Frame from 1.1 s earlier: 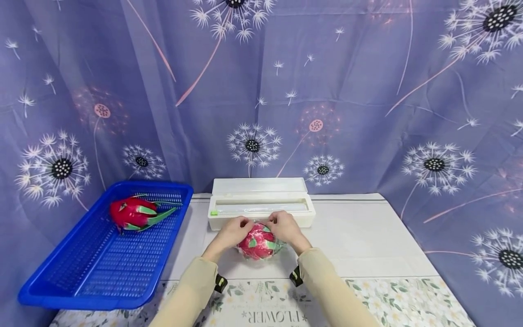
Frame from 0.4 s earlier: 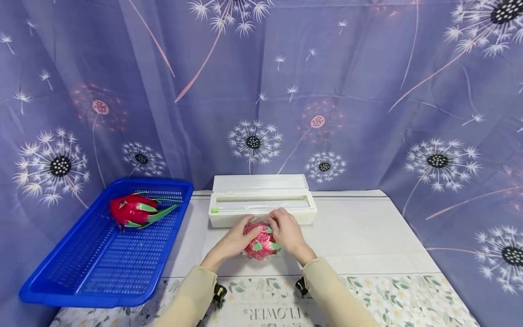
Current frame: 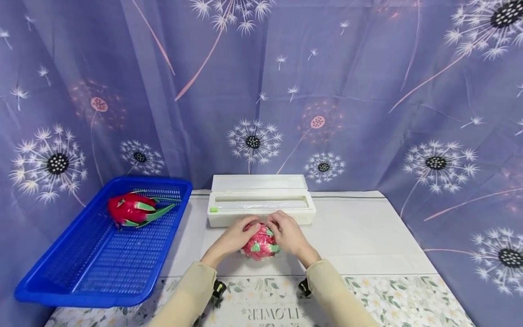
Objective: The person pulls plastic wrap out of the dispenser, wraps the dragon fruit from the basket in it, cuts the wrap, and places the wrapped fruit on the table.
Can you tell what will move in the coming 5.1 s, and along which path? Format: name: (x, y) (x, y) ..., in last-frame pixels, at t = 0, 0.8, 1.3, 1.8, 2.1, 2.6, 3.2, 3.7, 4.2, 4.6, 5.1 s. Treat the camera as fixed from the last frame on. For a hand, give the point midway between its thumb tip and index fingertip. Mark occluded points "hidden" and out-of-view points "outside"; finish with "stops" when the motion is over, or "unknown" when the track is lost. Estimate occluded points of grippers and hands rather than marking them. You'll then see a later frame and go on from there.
left hand: (263, 220) (262, 219) (260, 221) (264, 223) (264, 225) (261, 224) (260, 230) (262, 237) (249, 237) (245, 237) (243, 239)
right hand: (270, 225) (270, 229) (271, 232) (276, 232) (265, 230) (267, 231) (267, 239) (266, 240) (290, 237) (285, 244) (285, 247)

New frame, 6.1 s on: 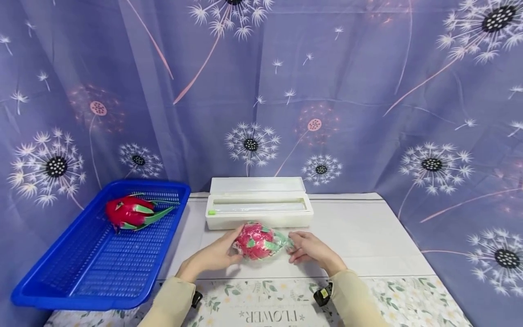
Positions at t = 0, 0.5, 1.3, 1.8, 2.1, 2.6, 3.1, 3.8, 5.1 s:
left hand: (246, 239) (254, 238) (258, 238) (260, 243) (259, 240) (259, 243) (260, 240) (262, 243) (252, 240)
right hand: (292, 236) (283, 235) (283, 235) (281, 236) (282, 235) (281, 235) (282, 235) (267, 235) (271, 244)

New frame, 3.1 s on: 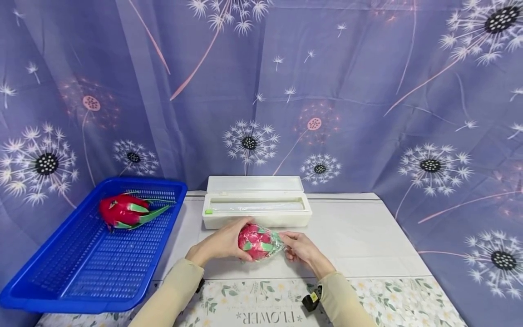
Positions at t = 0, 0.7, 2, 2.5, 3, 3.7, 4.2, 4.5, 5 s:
plastic-wrapped dragon fruit: (258, 242) (256, 243) (251, 250) (256, 251) (288, 251) (362, 242) (355, 243) (354, 246) (371, 254)
left hand: (258, 240) (260, 244) (250, 240) (248, 240) (280, 235) (341, 232) (344, 235) (343, 236) (318, 230)
right hand: (280, 235) (265, 235) (269, 244) (270, 245) (300, 243) (361, 238) (366, 241) (365, 242) (375, 232)

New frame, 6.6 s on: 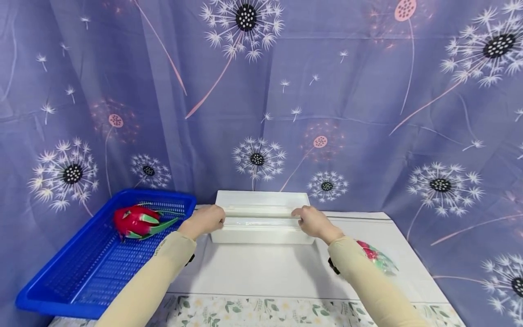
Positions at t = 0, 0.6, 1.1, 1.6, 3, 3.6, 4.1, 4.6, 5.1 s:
clear plastic wrap sheet: (260, 221) (260, 219) (262, 215) (263, 210) (264, 198) (265, 190) (265, 184) (265, 180) (264, 176)
left hand: (222, 225) (224, 218) (222, 212) (221, 203) (224, 178) (224, 163) (222, 153) (220, 142) (215, 133)
right hand: (297, 219) (298, 220) (301, 214) (305, 208) (310, 183) (314, 171) (318, 162) (321, 153) (322, 143)

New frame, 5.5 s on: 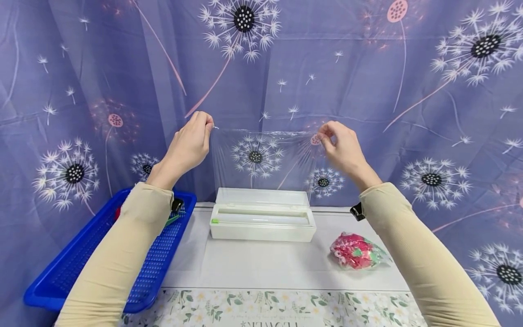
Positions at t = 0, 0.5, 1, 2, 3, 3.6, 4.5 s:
clear plastic wrap sheet: (263, 170) (265, 167) (266, 162) (266, 184) (263, 268) (261, 277) (260, 282)
left hand: (214, 126) (215, 117) (211, 112) (191, 153) (207, 306) outside outside
right hand: (322, 135) (327, 127) (332, 124) (347, 174) outside outside outside

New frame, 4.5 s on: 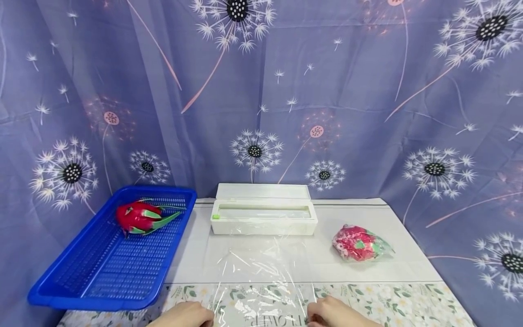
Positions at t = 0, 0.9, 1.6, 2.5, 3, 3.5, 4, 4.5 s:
left hand: outside (209, 322) (192, 258) (153, 206) (144, 214) unknown
right hand: (310, 326) (324, 276) (308, 262) (309, 266) stops

